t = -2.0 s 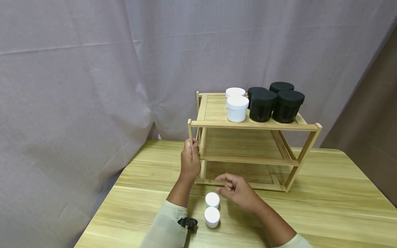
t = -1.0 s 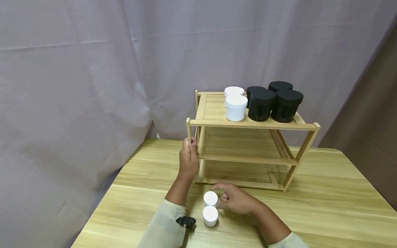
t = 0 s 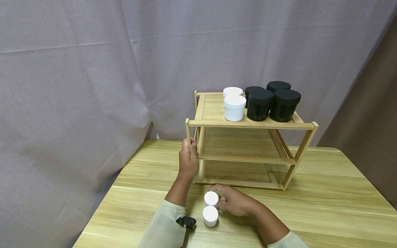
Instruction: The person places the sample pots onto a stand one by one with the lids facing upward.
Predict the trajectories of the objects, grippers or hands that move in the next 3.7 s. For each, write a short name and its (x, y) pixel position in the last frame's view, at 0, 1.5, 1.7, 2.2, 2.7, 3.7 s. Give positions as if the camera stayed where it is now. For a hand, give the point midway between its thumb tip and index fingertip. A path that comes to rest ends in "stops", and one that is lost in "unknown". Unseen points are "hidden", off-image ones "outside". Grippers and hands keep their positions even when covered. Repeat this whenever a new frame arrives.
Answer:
small white sample pot: (212, 200) (214, 194) (215, 193) (216, 188) (217, 178) hidden
right hand: (217, 198) (220, 193) (221, 192) (221, 187) (223, 178) unknown

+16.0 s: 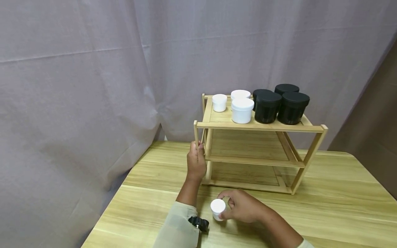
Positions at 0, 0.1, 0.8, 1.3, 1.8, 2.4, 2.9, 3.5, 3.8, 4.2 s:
small white sample pot: (218, 209) (218, 209) (223, 202) (225, 201) (227, 199) (228, 194) (231, 183) (227, 170) (226, 165) hidden
right hand: (223, 210) (224, 210) (228, 202) (229, 201) (230, 199) (232, 194) (234, 183) (231, 169) (231, 166) unknown

